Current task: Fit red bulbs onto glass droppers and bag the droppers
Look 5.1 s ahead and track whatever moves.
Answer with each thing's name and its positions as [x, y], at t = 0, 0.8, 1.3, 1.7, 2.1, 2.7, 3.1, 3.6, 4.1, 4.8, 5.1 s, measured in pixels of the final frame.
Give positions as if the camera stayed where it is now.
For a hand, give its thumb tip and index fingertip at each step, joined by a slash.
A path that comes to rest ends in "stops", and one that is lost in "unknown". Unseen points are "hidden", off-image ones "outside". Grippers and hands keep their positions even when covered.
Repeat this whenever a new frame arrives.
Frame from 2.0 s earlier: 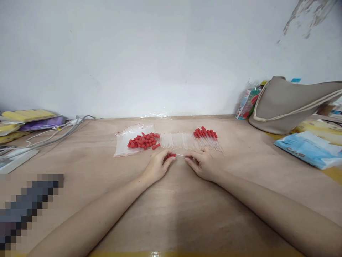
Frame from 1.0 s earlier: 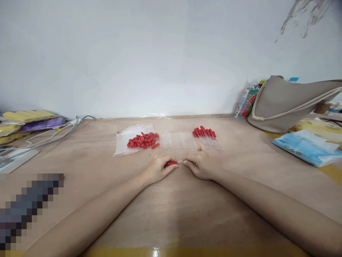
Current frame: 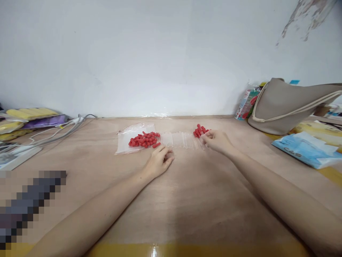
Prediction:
red rubber bulb: [157, 145] [157, 144] [157, 144] [172, 152] [173, 152] [175, 158] [174, 160] [174, 158] [203, 129] hidden hidden
clear glass dropper tube: hidden hidden [191, 134] [186, 149] [183, 153] [185, 158] [184, 159] [184, 158] [209, 136] hidden hidden
left hand: [172, 158]/[173, 153] [169, 153]/[168, 151] [159, 145]/[157, 144] [174, 154]/[176, 151] [175, 154]/[177, 153] [177, 160]/[179, 160] [178, 162]/[179, 161] [176, 160]/[177, 153] [173, 159]/[174, 157] [174, 158]/[173, 158] [156, 143]/[154, 141]
right hand: [203, 138]/[203, 143] [196, 140]/[197, 143] [193, 139]/[195, 142] [190, 154]/[187, 152] [187, 158]/[185, 158] [188, 157]/[185, 159] [185, 158]/[185, 162] [184, 157]/[186, 161] [206, 133]/[207, 138] [196, 138]/[198, 142] [196, 140]/[197, 144]

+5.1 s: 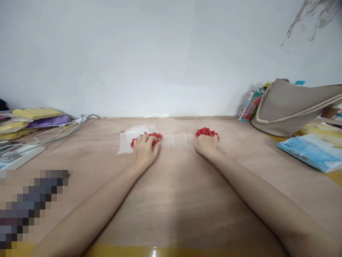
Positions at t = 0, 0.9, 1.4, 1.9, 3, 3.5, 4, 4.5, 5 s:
red rubber bulb: hidden [165, 142] [174, 156] [176, 154] [177, 161] [174, 158] [195, 133] stops
clear glass dropper tube: hidden [194, 147] [188, 155] [187, 155] [187, 161] [184, 159] [200, 141] [197, 143] [197, 143]
left hand: [158, 143]/[156, 142] [162, 145]/[163, 139] [176, 156]/[177, 156] [177, 156]/[177, 156] [179, 163]/[179, 162] [177, 160]/[177, 158] [174, 159]/[175, 154] [174, 159]/[174, 157] [174, 159]/[174, 158]
right hand: [198, 141]/[200, 145] [198, 151]/[192, 148] [191, 155]/[191, 157] [190, 157]/[189, 158] [186, 160]/[188, 164] [184, 159]/[186, 164] [198, 138]/[202, 144] [195, 138]/[200, 144] [195, 141]/[196, 144]

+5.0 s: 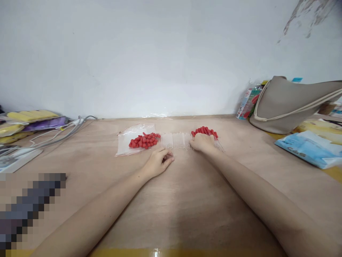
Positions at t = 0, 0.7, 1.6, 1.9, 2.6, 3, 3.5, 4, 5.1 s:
red rubber bulb: hidden [158, 136] [171, 157] [172, 157] [172, 155] [173, 160] [172, 162] [183, 144] hidden
clear glass dropper tube: hidden [191, 148] [190, 147] [187, 150] [182, 156] [183, 160] [182, 162] [193, 149] hidden
left hand: [172, 159]/[173, 158] [157, 136]/[162, 136] [166, 159]/[173, 157] [175, 159]/[175, 157] [173, 156]/[175, 156] [175, 161]/[177, 161] [176, 164]/[177, 163] [172, 160]/[172, 149] [172, 160]/[173, 159]
right hand: [193, 140]/[195, 144] [196, 148]/[197, 151] [194, 150]/[190, 149] [191, 154]/[189, 153] [187, 159]/[184, 159] [188, 160]/[184, 161] [183, 161]/[184, 165] [193, 149]/[195, 155] [192, 140]/[194, 143]

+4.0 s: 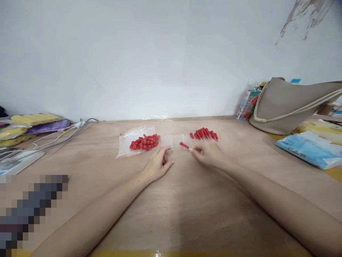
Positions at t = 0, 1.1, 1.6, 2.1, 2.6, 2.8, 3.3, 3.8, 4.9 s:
red rubber bulb: hidden hidden hidden hidden [146, 126] [163, 148] [169, 156] [171, 162] [170, 162]
clear glass dropper tube: hidden hidden [190, 145] [189, 150] [188, 153] [186, 151] [181, 156] [181, 160] [180, 161]
left hand: [173, 162]/[173, 150] [173, 162]/[174, 160] [159, 144]/[158, 146] [148, 134]/[142, 135] [152, 125]/[151, 126] [166, 149]/[165, 145] [173, 159]/[173, 158] [174, 164]/[175, 164] [174, 163]/[175, 161]
right hand: [194, 150]/[196, 156] [193, 142]/[194, 145] [192, 148]/[191, 149] [193, 154]/[189, 153] [193, 155]/[190, 155] [192, 155]/[189, 156] [186, 159]/[184, 160] [186, 159]/[184, 162] [182, 161]/[184, 166]

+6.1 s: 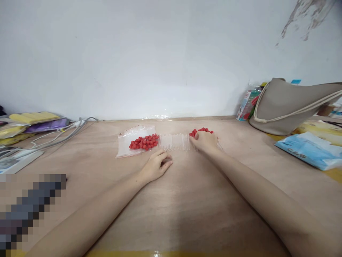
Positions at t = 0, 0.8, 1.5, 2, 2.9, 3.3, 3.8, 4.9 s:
red rubber bulb: hidden hidden [156, 133] [171, 161] [172, 156] [174, 160] [174, 163] [200, 129]
clear glass dropper tube: hidden [189, 141] [190, 149] [190, 151] [184, 157] [184, 160] [184, 163] [206, 136]
left hand: [171, 162]/[172, 161] [162, 148]/[162, 149] [158, 132]/[157, 134] [172, 165]/[172, 162] [174, 158]/[176, 157] [176, 161]/[177, 161] [177, 165]/[178, 164] [175, 164]/[174, 160]
right hand: [192, 137]/[196, 142] [191, 143]/[193, 145] [194, 154]/[190, 153] [194, 154]/[192, 155] [189, 160]/[186, 161] [188, 161]/[185, 163] [186, 162]/[186, 166] [201, 133]/[204, 139]

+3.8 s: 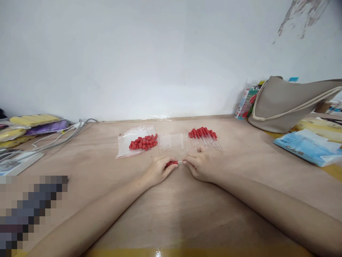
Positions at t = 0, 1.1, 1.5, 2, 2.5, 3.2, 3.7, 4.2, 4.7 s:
red rubber bulb: [173, 163] [199, 128] hidden hidden hidden hidden hidden hidden hidden
clear glass dropper tube: [183, 162] [205, 135] hidden hidden hidden hidden hidden hidden hidden
red rubber bulb: hidden hidden hidden hidden hidden hidden [172, 154] [171, 157] [172, 162]
clear glass dropper tube: hidden hidden hidden hidden [186, 149] [186, 151] [183, 153] [182, 157] [183, 160]
left hand: [177, 165]/[177, 164] [174, 163]/[173, 159] [174, 163]/[174, 160] [174, 164]/[174, 161] [157, 132]/[154, 133] [157, 126]/[155, 128] [172, 158]/[174, 155] [172, 159]/[174, 159] [175, 163]/[176, 163]
right hand: [185, 161]/[185, 165] [200, 132]/[203, 138] [193, 136]/[197, 141] [188, 139]/[189, 142] [196, 152]/[191, 150] [194, 153]/[191, 153] [189, 155]/[185, 154] [187, 158]/[183, 157] [187, 160]/[185, 162]

